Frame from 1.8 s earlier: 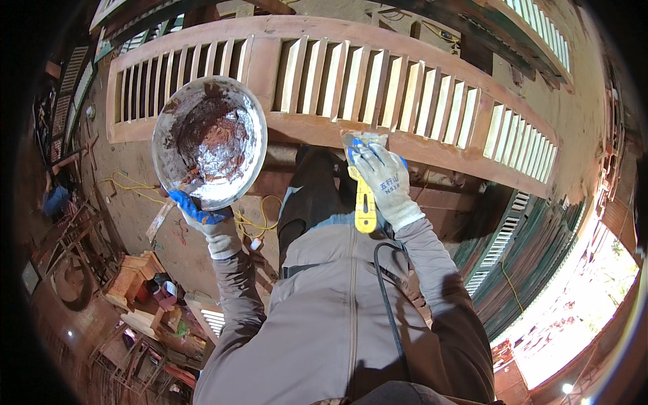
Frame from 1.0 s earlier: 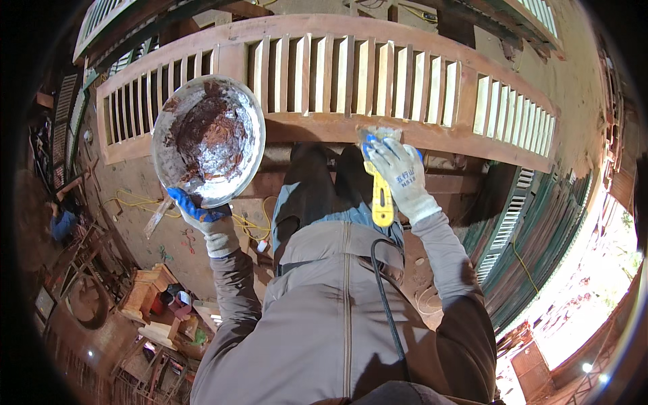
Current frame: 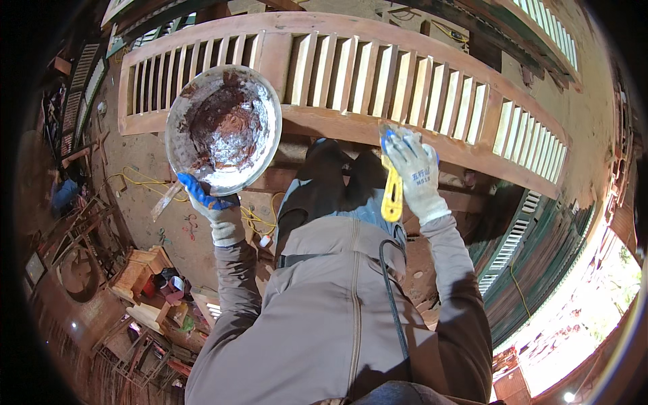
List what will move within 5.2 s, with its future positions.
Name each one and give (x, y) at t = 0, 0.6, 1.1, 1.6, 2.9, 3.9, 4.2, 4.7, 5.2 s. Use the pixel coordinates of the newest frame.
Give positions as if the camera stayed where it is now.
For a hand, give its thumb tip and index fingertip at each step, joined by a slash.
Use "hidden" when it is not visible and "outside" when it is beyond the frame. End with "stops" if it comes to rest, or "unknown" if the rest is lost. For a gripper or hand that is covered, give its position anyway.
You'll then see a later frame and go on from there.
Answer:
metal bowl of brown putty: (224, 130) (222, 135) (229, 129) (337, 123) (444, 114) (357, 137) stops
yellow-handled scraper: (393, 174) (361, 173) (355, 183) (388, 131) (478, 94) (499, 132) (507, 123) (508, 136) (508, 129)
narrow metal putty spatula: (167, 199) (170, 200) (170, 190) (256, 159) (403, 156) (295, 206) stops
left hand: (183, 180)/(185, 160) (185, 181)/(188, 160) (183, 176)/(188, 151) (269, 149)/(280, 126) (407, 137)/(388, 108) (318, 189)/(311, 164) (320, 192)/(309, 167) (323, 197)/(307, 173) (323, 191)/(307, 167)
right hand: (392, 165)/(384, 144) (361, 159)/(354, 144) (359, 171)/(351, 149) (384, 143)/(385, 131) (470, 115)/(459, 107) (499, 123)/(493, 109) (509, 110)/(502, 96) (503, 124)/(498, 111) (503, 116)/(497, 104)

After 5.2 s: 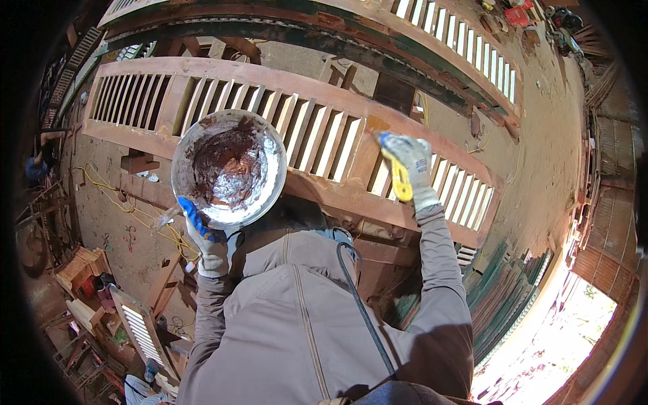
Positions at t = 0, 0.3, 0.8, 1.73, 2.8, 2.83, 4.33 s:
metal bowl of brown putty: (229, 169) (222, 174) (220, 173) (208, 175) (197, 171) (198, 168) (157, 173)
yellow-handled scraper: (396, 167) (394, 161) (399, 150) (389, 154) (396, 167) (399, 168) (223, 95)
narrow metal putty spatula: (169, 215) (166, 221) (161, 221) (154, 227) (143, 218) (144, 214) (128, 224)
left hand: (186, 206)/(187, 187) (198, 212)/(179, 198) (184, 215)/(174, 196) (174, 217)/(171, 197) (159, 211)/(158, 191) (159, 212)/(157, 192) (132, 209)/(142, 192)
right hand: (389, 154)/(385, 142) (391, 149)/(384, 135) (396, 138)/(389, 127) (381, 143)/(377, 130) (403, 149)/(399, 141) (401, 149)/(398, 138) (220, 85)/(211, 75)

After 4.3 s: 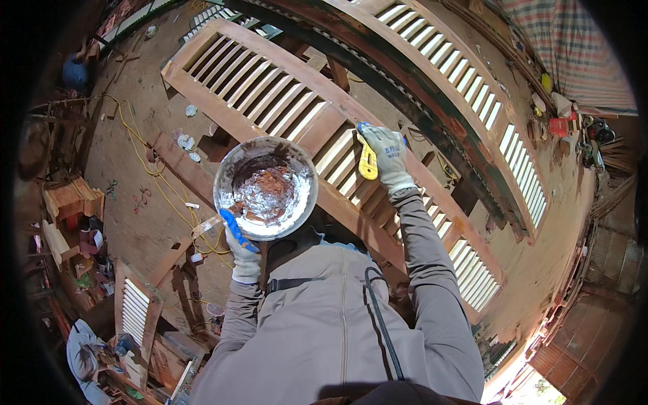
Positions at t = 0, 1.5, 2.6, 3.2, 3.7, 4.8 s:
metal bowl of brown putty: (265, 188) (251, 141) (243, 139) (244, 137) (280, 150) (231, 148)
yellow-handled scraper: (367, 153) (355, 137) (360, 145) (339, 156) (359, 162) (348, 154)
narrow metal putty spatula: (208, 225) (185, 169) (179, 168) (178, 166) (218, 162) (174, 173)
left hand: (223, 214)/(234, 197) (213, 175)/(206, 155) (196, 158)/(204, 147) (198, 159)/(205, 147) (226, 162)/(239, 149) (189, 167)/(193, 157)
right hand: (367, 142)/(362, 126) (354, 132)/(352, 116) (357, 135)/(355, 120) (343, 145)/(340, 134) (340, 154)/(344, 143) (351, 142)/(349, 125)

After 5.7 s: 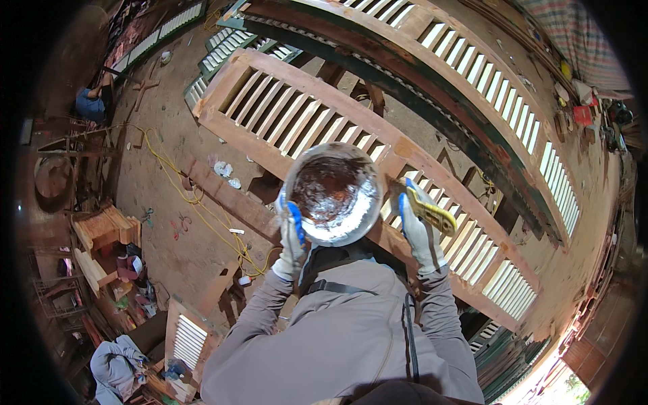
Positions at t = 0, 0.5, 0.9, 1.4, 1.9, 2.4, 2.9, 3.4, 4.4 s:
metal bowl of brown putty: (332, 193) (410, 222) (428, 258) (431, 259) (455, 278) (454, 265) (450, 265) (437, 253) (431, 248)
yellow-handled scraper: (420, 206) (422, 227) (446, 254) (458, 285) (488, 324) (487, 338) (473, 331) (472, 331) (477, 327)
left hand: (285, 210)/(283, 198) (379, 220)/(375, 195) (410, 247)/(410, 220) (411, 246)/(413, 222) (447, 267)/(445, 256) (441, 283)/(436, 261) (440, 290)/(431, 260) (420, 281)/(409, 250) (419, 270)/(402, 240)
right hand: (400, 200)/(404, 183) (414, 227)/(420, 216) (432, 250)/(436, 246) (452, 279)/(456, 267) (488, 321)/(490, 310) (489, 328)/(497, 322) (477, 323)/(481, 315) (473, 322)/(479, 314) (481, 320)/(486, 311)

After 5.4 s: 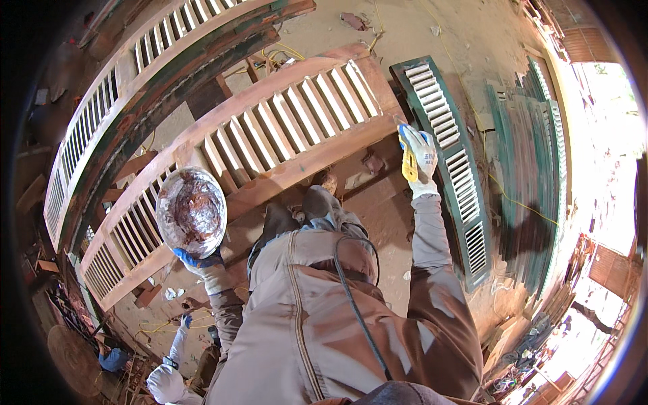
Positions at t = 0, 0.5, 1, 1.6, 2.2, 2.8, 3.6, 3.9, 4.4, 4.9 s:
yellow-handled scraper: (407, 155) (402, 160) (412, 153) (402, 86) (381, 88) (375, 78) (343, 97) (356, 88) (337, 81) (329, 112)
right hand: (406, 143)/(404, 129) (397, 146)/(392, 134) (412, 139)/(399, 131) (399, 84)/(391, 65) (383, 83)/(371, 69) (374, 71)/(364, 62) (345, 82)/(335, 75) (355, 79)/(344, 67) (334, 74)/(324, 65) (331, 94)/(319, 84)

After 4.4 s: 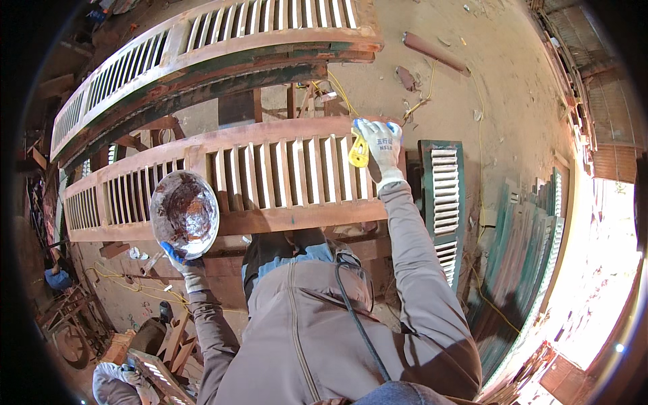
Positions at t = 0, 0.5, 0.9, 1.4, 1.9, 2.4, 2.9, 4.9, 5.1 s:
metal bowl of brown putty: (184, 215) (181, 213) (181, 213) (184, 208) (183, 211) (186, 213) (187, 212) (238, 202) (241, 199)
yellow-handled scraper: (359, 145) (340, 172) (388, 159) (391, 162) (406, 170) (407, 165) (406, 170) (408, 164) (404, 159)
left hand: (163, 245)/(168, 229) (163, 242)/(166, 228) (163, 240)/(167, 226) (162, 241)/(167, 227) (161, 244)/(165, 229) (162, 242)/(168, 226) (165, 243)/(167, 230) (206, 232)/(208, 215) (208, 231)/(209, 216)
right hand: (360, 137)/(354, 124) (349, 157)/(342, 142) (394, 151)/(392, 138) (394, 145)/(386, 133) (406, 158)/(399, 145) (404, 156)/(398, 143) (399, 161)/(394, 148) (404, 154)/(401, 140) (405, 148)/(399, 135)

